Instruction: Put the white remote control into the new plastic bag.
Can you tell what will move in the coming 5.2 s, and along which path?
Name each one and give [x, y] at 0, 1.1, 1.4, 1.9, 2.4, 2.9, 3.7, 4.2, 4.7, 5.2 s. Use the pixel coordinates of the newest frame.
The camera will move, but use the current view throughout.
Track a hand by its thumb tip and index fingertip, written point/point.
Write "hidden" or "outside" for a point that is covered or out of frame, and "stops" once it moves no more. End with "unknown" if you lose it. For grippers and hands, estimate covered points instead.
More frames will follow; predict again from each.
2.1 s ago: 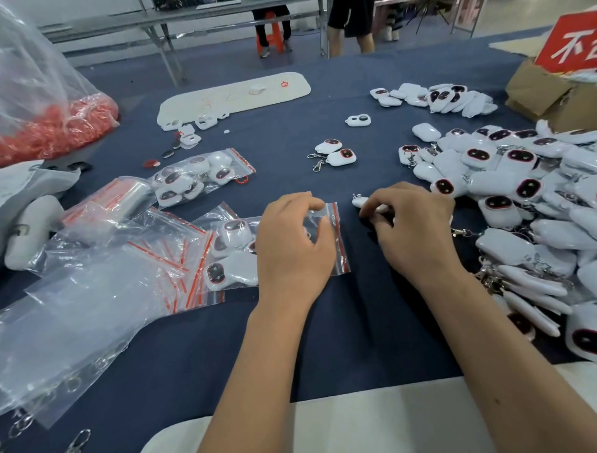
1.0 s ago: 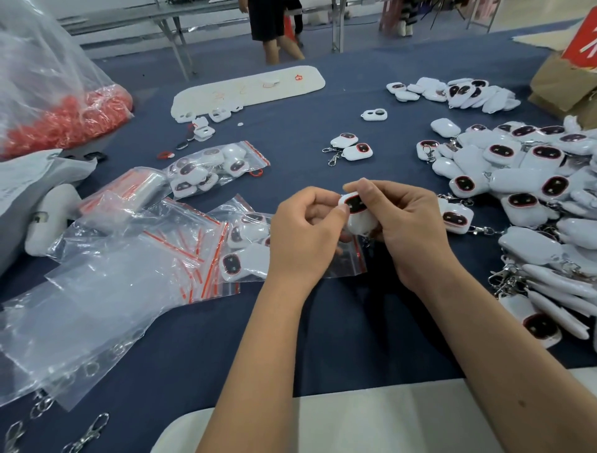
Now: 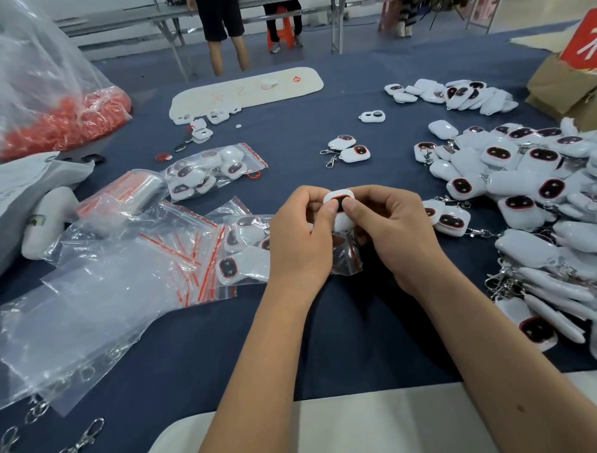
white key fob remote: [340, 208] [345, 200] [377, 178] [357, 184] hidden hidden hidden hidden hidden hidden
white key fob remote: [432, 210] [432, 210] [432, 210] [432, 210] [432, 210] [400, 209] [353, 193] [339, 205] [341, 209] [347, 208]
left hand: [329, 202]/[334, 203] [332, 192]/[335, 192] [346, 208]/[333, 212] [318, 212]/[321, 215] [314, 196]/[318, 197] [347, 221]/[349, 228] [336, 201]/[339, 209] [327, 198]/[330, 203] [330, 201]/[334, 204] [338, 202]/[338, 203]
right hand: [346, 202]/[334, 199] [343, 212]/[337, 203] [370, 186]/[370, 187] [352, 192]/[349, 193] [328, 228]/[316, 212] [391, 219]/[391, 184] [364, 190]/[358, 181] [352, 200]/[342, 190] [350, 201]/[338, 197] [351, 200]/[344, 198]

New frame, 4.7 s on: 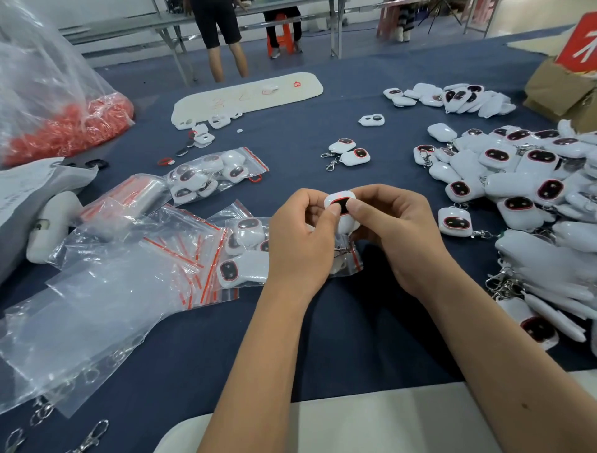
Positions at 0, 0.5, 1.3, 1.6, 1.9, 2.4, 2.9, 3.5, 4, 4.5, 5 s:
white key fob remote: [342, 211] [348, 210] [342, 202] [361, 188] [374, 179] [360, 192] hidden hidden hidden hidden hidden
white key fob remote: [455, 221] [455, 221] [455, 221] [455, 221] [455, 221] [455, 221] [455, 221] [455, 221] [455, 221] [396, 212] [350, 203]
clear zip bag of remotes: [269, 250] [269, 250] [269, 250] [269, 250] [273, 250] [267, 250] [270, 252] [290, 248] [273, 251] [273, 249] [266, 251]
left hand: [331, 203]/[335, 207] [339, 204]/[339, 205] [331, 195]/[332, 199] [318, 202]/[324, 202] [353, 212]/[331, 213] [329, 216]/[324, 219] [341, 200]/[346, 200] [248, 204]/[256, 199] [324, 220]/[340, 210] [322, 230]/[339, 228] [322, 201]/[326, 177]
right hand: [350, 203]/[339, 200] [351, 203]/[345, 201] [342, 210]/[337, 199] [360, 193]/[357, 186] [372, 184]/[370, 179] [354, 197]/[356, 198] [333, 220]/[325, 228] [336, 232]/[326, 228] [396, 210]/[379, 196] [394, 220]/[400, 195] [353, 213]/[358, 181]

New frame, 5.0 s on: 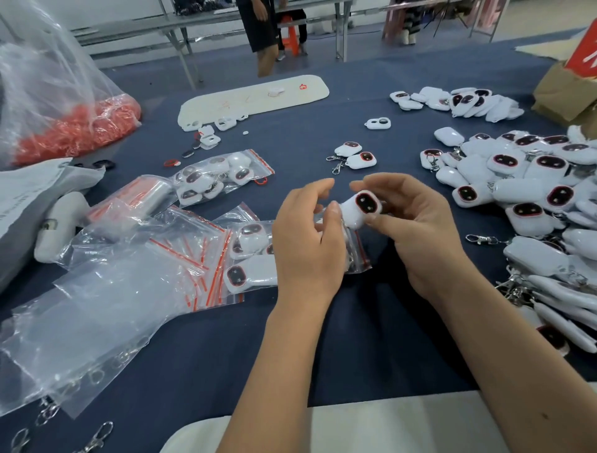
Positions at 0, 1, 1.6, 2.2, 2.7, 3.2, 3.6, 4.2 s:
white key fob remote: [359, 208] [348, 212] [345, 214] [365, 207] [351, 212] [378, 191] [385, 192] hidden
left hand: [328, 205]/[332, 181] [330, 203]/[341, 204] [339, 207]/[342, 206] [293, 192]/[313, 196] [338, 206]/[338, 200] [275, 202]/[289, 199] [371, 222]/[338, 226] [335, 204]/[337, 212]
right hand: [360, 217]/[365, 185] [361, 208]/[357, 191] [359, 214]/[354, 191] [369, 198]/[369, 187] [356, 209]/[353, 189] [371, 199]/[381, 170] [378, 198]/[393, 174] [351, 224]/[341, 207]

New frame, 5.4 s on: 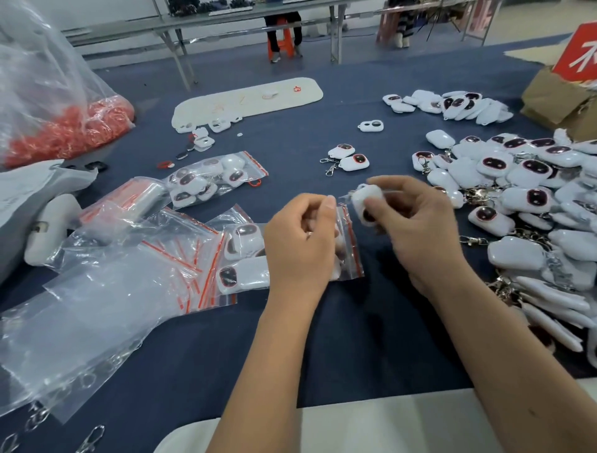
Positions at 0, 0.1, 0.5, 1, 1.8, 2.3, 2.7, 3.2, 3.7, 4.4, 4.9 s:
white key fob remote: [368, 204] [351, 212] [354, 204] [343, 231] [337, 221] [339, 222] [333, 207] [366, 189] [339, 205] hidden hidden
clear zip bag of remotes: [269, 257] [269, 257] [269, 257] [269, 257] [269, 257] [269, 257] [269, 257] [270, 258] [260, 258] [255, 258] [277, 243]
left hand: [327, 198]/[335, 212] [325, 198]/[329, 198] [340, 210]/[343, 231] [331, 210]/[335, 215] [331, 213]/[330, 201] [337, 217]/[334, 203] [332, 203]/[322, 195] [348, 218]/[329, 217] [320, 216]/[319, 219] [320, 199]/[320, 207] [303, 198]/[299, 200]
right hand: [369, 201]/[367, 184] [348, 220]/[342, 191] [360, 193]/[356, 192] [346, 206]/[337, 209] [344, 213]/[334, 209] [347, 214]/[338, 209] [340, 216]/[334, 203] [370, 190]/[372, 187] [345, 209]/[350, 200] [329, 240]/[303, 235] [342, 200]/[342, 214]

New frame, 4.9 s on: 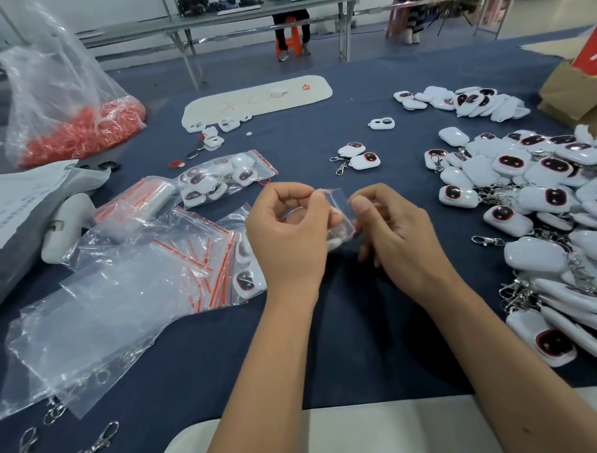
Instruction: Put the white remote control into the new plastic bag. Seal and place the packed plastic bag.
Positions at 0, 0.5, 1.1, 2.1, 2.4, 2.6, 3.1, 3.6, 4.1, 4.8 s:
clear zip bag of remotes: [289, 243] [339, 227] [368, 271] [374, 309] [373, 306] [375, 306] [375, 314] [374, 315] [375, 306] [375, 293]
left hand: [314, 197]/[311, 199] [324, 180]/[321, 195] [370, 233]/[370, 239] [328, 234]/[316, 219] [318, 239]/[309, 213] [335, 217]/[328, 196] [354, 230]/[344, 215] [352, 232]/[346, 224] [341, 234]/[338, 240] [322, 229]/[324, 237]
right hand: [354, 199]/[354, 213] [349, 216]/[344, 196] [379, 185]/[367, 205] [370, 217]/[374, 223] [372, 224]/[375, 214] [368, 221]/[373, 212] [355, 225]/[370, 216] [354, 222]/[356, 233] [355, 220]/[355, 229] [360, 219]/[361, 224]

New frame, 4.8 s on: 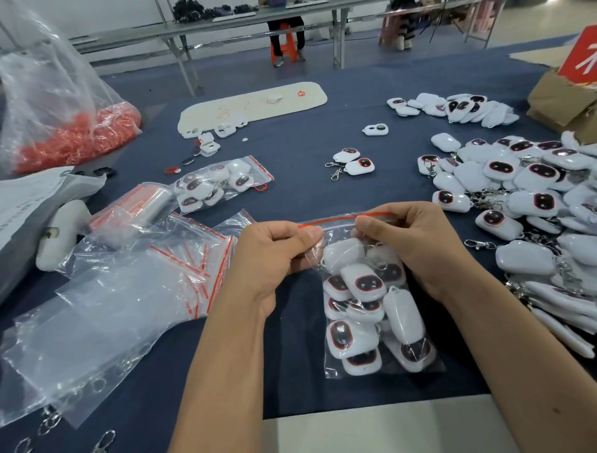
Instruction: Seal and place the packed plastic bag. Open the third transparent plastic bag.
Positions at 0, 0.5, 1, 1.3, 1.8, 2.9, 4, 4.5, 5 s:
clear zip bag of remotes: [370, 297] [370, 301] [371, 304] [369, 303] [365, 297] [292, 203] [237, 177] stops
empty clear zip bag: hidden hidden hidden hidden hidden hidden [211, 246] [280, 228] [301, 268]
left hand: [318, 234]/[320, 242] [329, 237]/[328, 240] [334, 235]/[337, 239] [333, 237]/[333, 240] [327, 229]/[328, 230] [241, 187]/[250, 184] unknown
right hand: [356, 224]/[356, 229] [346, 229]/[348, 229] [344, 232]/[341, 231] [348, 227]/[349, 233] [360, 206]/[361, 228] [293, 181]/[289, 198] [235, 250]/[228, 234] [311, 216]/[308, 220] [348, 243]/[347, 232]

